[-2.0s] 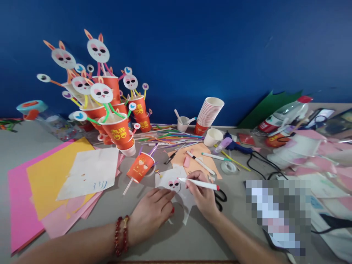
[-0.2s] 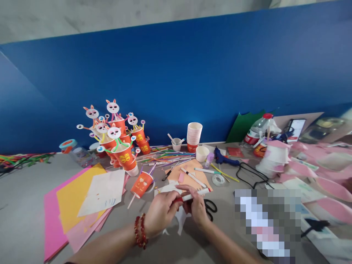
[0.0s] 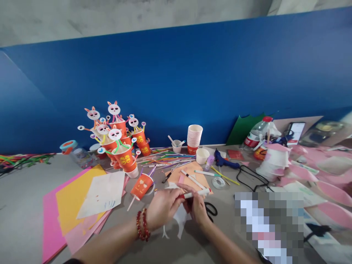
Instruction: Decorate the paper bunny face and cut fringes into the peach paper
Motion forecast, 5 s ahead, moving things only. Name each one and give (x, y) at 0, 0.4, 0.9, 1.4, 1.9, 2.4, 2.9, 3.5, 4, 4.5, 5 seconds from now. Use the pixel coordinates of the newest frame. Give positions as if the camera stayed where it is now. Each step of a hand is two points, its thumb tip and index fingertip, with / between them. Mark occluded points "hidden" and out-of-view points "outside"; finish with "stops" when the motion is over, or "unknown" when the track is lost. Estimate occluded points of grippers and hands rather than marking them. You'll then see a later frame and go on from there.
white marker with red cap: (194, 194) (168, 164) (164, 170) stops
round paper bunny face: (170, 201) (170, 201) (170, 200) (168, 201) (161, 203) (156, 193) (161, 185) (153, 188) (158, 187) (154, 188) (154, 188)
white paper with round cutouts: (180, 215) (180, 215) (173, 205) (172, 204) (167, 202) (165, 201) (165, 204) (163, 203) (167, 200) (170, 202) (167, 205)
orange paper cup with purple straws: (142, 186) (142, 186) (142, 186) (142, 186) (142, 186) (140, 181) (137, 182) (129, 181) stops
left hand: (180, 194)/(181, 197) (163, 165)/(165, 164) (172, 206)/(169, 196) (171, 205)/(168, 197) (163, 209)/(162, 197) (157, 197)/(157, 188) (162, 189)/(162, 183) (154, 191)/(155, 182) (158, 190)/(160, 180) (167, 211)/(169, 195) (162, 235)/(169, 218)
right hand: (191, 188)/(176, 190) (190, 181)/(183, 183) (179, 188)/(178, 196) (177, 191)/(177, 197) (176, 192)/(176, 198) (177, 193)/(176, 198) (177, 194)/(175, 198) (174, 202)/(173, 203) (177, 216)/(176, 211) (201, 206)/(197, 200) (204, 206)/(196, 196)

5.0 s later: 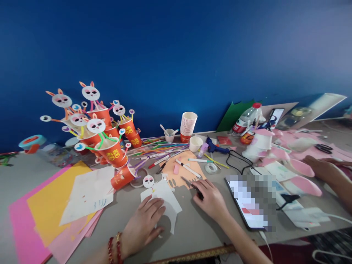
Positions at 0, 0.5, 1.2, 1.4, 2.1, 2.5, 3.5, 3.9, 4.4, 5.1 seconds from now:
white paper with round cutouts: (167, 201) (166, 206) (167, 205) (173, 202) stops
peach paper sheet: (183, 168) (183, 168) (183, 168) (183, 168) (183, 168) (183, 168) (178, 167) (176, 171) stops
left hand: (162, 226)/(167, 209) (160, 228)/(168, 212) (167, 237)/(174, 212) (178, 227)/(178, 203) (178, 225)/(178, 202) (175, 226)/(178, 202) (177, 227)/(178, 201) (173, 218)/(175, 200) (175, 214)/(174, 192) (175, 214)/(174, 192)
right hand: (200, 193)/(192, 184) (187, 191)/(183, 188) (174, 181)/(174, 182) (175, 178)/(174, 181) (186, 192)/(179, 186) (184, 195)/(178, 187) (187, 185)/(187, 184) (183, 193)/(184, 194) (176, 195)/(174, 177) (177, 200)/(175, 178)

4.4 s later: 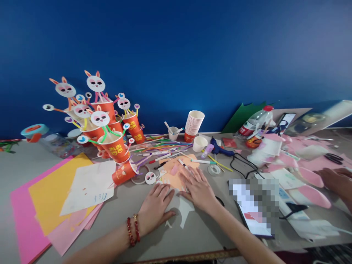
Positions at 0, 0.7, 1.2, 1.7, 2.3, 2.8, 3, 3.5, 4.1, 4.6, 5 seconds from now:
black pen: (164, 164) (164, 164) (164, 164) (164, 164) (164, 164) (164, 164) (164, 164) (164, 164) (161, 165) (173, 189) (184, 207)
left hand: (175, 214)/(175, 192) (175, 214)/(175, 192) (174, 213)/(175, 192) (171, 211)/(174, 193) (165, 200)/(171, 197) (166, 210)/(176, 206) (166, 210)/(175, 209) (167, 208)/(176, 209) (167, 206)/(175, 208) (163, 192)/(167, 188) (164, 202)/(162, 207)
right hand: (177, 195)/(176, 177) (177, 200)/(177, 178) (182, 199)/(182, 179) (186, 190)/(183, 181) (201, 183)/(195, 180) (203, 184)/(199, 179) (215, 184)/(213, 177) (204, 179)/(201, 179) (167, 166)/(165, 164) (176, 188)/(176, 189) (191, 217)/(182, 209)

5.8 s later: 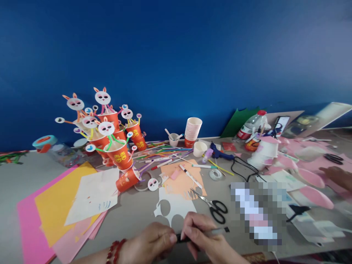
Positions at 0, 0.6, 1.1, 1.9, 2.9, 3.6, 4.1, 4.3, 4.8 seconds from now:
white paper with round cutouts: (174, 206) (174, 206) (177, 206) (176, 201) stops
black pen: (203, 234) (203, 197) (186, 189) (189, 189) stops
left hand: (174, 232)/(161, 251) (160, 178)/(161, 174) (171, 205)/(174, 192) (171, 205)/(174, 194) (170, 202)/(174, 193) stops
right hand: (188, 224)/(188, 237) (187, 192)/(187, 191) (177, 185)/(177, 187) (181, 186)/(182, 190) stops

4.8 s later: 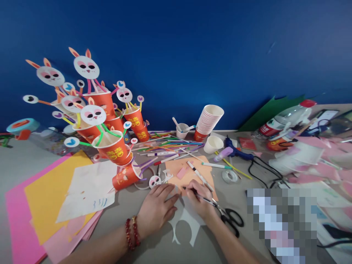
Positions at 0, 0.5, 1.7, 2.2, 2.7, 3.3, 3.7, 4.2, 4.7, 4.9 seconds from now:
right hand: (189, 187)/(190, 195) (188, 187)/(189, 195) (190, 191)/(192, 199) (191, 192)/(195, 200) (190, 187)/(191, 194) (189, 187)/(190, 195) (189, 187)/(191, 195) (190, 188)/(192, 197) (191, 190)/(194, 199) (192, 190)/(194, 199)

